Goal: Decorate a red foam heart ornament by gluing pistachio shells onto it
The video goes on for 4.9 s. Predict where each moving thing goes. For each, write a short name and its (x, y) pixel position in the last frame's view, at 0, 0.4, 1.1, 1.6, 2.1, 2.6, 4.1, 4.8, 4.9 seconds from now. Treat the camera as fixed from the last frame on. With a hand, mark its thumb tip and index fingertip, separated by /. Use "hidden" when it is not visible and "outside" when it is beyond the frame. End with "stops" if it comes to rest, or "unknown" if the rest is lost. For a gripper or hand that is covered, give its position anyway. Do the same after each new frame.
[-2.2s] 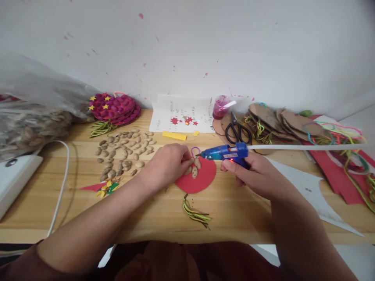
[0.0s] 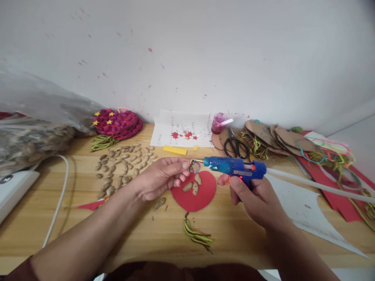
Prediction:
right hand: (228, 177)/(236, 201) (229, 176)/(236, 203) (229, 176)/(236, 201) (231, 176)/(238, 200) (228, 176)/(229, 192) (229, 176)/(232, 192) (229, 176)/(229, 190) stops

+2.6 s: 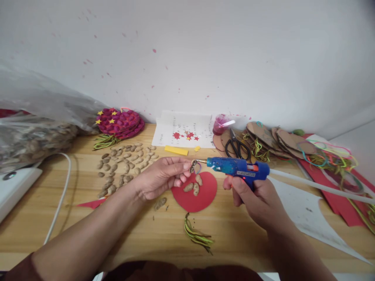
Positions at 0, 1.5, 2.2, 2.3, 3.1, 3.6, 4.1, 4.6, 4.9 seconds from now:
blue hot glue gun: (241, 168) (241, 168) (241, 168) (240, 169) (235, 177) stops
right hand: (231, 177)/(233, 193) (231, 177)/(231, 191) (230, 177)/(230, 190) (229, 178)/(229, 189) (226, 185)/(224, 191) (227, 185)/(225, 192) (224, 187)/(228, 197) stops

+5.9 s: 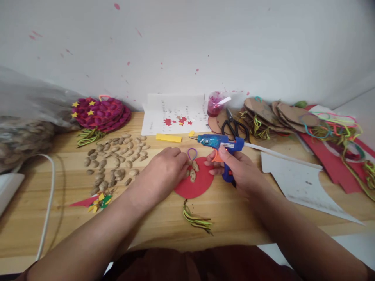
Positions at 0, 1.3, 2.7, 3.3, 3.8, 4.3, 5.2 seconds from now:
blue hot glue gun: (223, 144) (222, 145) (215, 146) (212, 150) (211, 149) (212, 150) (216, 147)
left hand: (189, 164)/(187, 166) (185, 162)/(186, 164) (186, 167)/(187, 170) (183, 169)/(190, 167) (183, 171)/(189, 169) (182, 171)/(189, 168) (186, 168)/(187, 166)
right hand: (217, 146)/(212, 157) (215, 145)/(211, 157) (209, 154)/(214, 165) (206, 157)/(211, 167) (206, 157)/(210, 166) (206, 158)/(213, 168) (208, 154)/(214, 165)

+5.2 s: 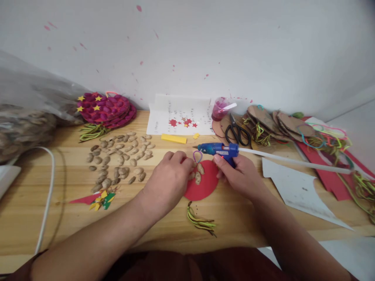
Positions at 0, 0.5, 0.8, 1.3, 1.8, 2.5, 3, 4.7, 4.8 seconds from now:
blue hot glue gun: (221, 150) (219, 156) (215, 157) (216, 155) (222, 151) (230, 148) (227, 148) (218, 155) (216, 155)
left hand: (191, 169)/(191, 167) (195, 174)/(196, 165) (197, 178)/(195, 169) (196, 179)/(195, 170) (196, 179)/(195, 168) (200, 168)/(200, 171) (201, 174)/(202, 174) (215, 192)/(219, 197) (215, 194)/(221, 197)
right hand: (214, 157)/(218, 168) (213, 163)/(214, 168) (212, 164)/(211, 165) (210, 162)/(213, 171) (215, 155)/(219, 170) (226, 150)/(222, 162) (220, 153)/(219, 163) (211, 161)/(208, 164) (210, 162)/(208, 166)

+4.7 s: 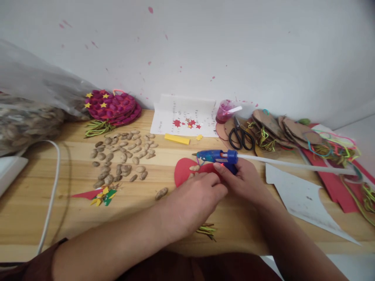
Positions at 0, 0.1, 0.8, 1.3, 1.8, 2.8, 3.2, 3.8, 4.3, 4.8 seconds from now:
blue hot glue gun: (220, 158) (219, 158) (219, 157) (219, 156) (226, 152) (225, 153) (226, 153) (225, 154) (228, 152) (241, 159)
left hand: (216, 195)/(219, 200) (216, 197)/(221, 201) (220, 192)/(223, 198) (185, 151)/(190, 151) (190, 150)/(194, 151) (186, 148)/(189, 151) (189, 153)/(190, 157) (182, 156)/(182, 163) (188, 145)/(189, 143) (189, 143)/(191, 138)
right hand: (213, 164)/(210, 167) (212, 165)/(210, 169) (212, 164)/(212, 163) (214, 162)/(215, 167) (219, 159)/(221, 166) (219, 160)/(220, 167) (219, 160)/(220, 167) (219, 160)/(222, 170) (220, 158)/(221, 167) (229, 165)/(226, 169)

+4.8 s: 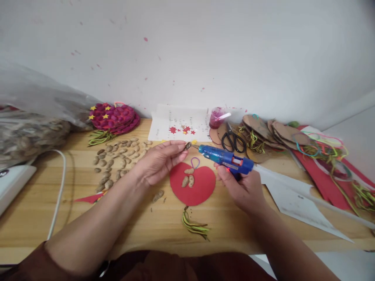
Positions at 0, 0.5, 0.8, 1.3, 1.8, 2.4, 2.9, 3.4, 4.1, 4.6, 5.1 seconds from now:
blue hot glue gun: (229, 160) (228, 162) (228, 164) (229, 164) (230, 163) (231, 165) (231, 165) (234, 165) stops
tan nut shell: (187, 146) (191, 148) (191, 151) stops
left hand: (182, 148)/(183, 143) (187, 152)/(186, 147) (189, 154)/(186, 147) (191, 157)/(187, 148) stops
right hand: (218, 166)/(217, 170) (219, 169)/(217, 169) (218, 173)/(219, 173) (219, 172)/(218, 176) (219, 170)/(217, 177) (218, 173)/(219, 176) stops

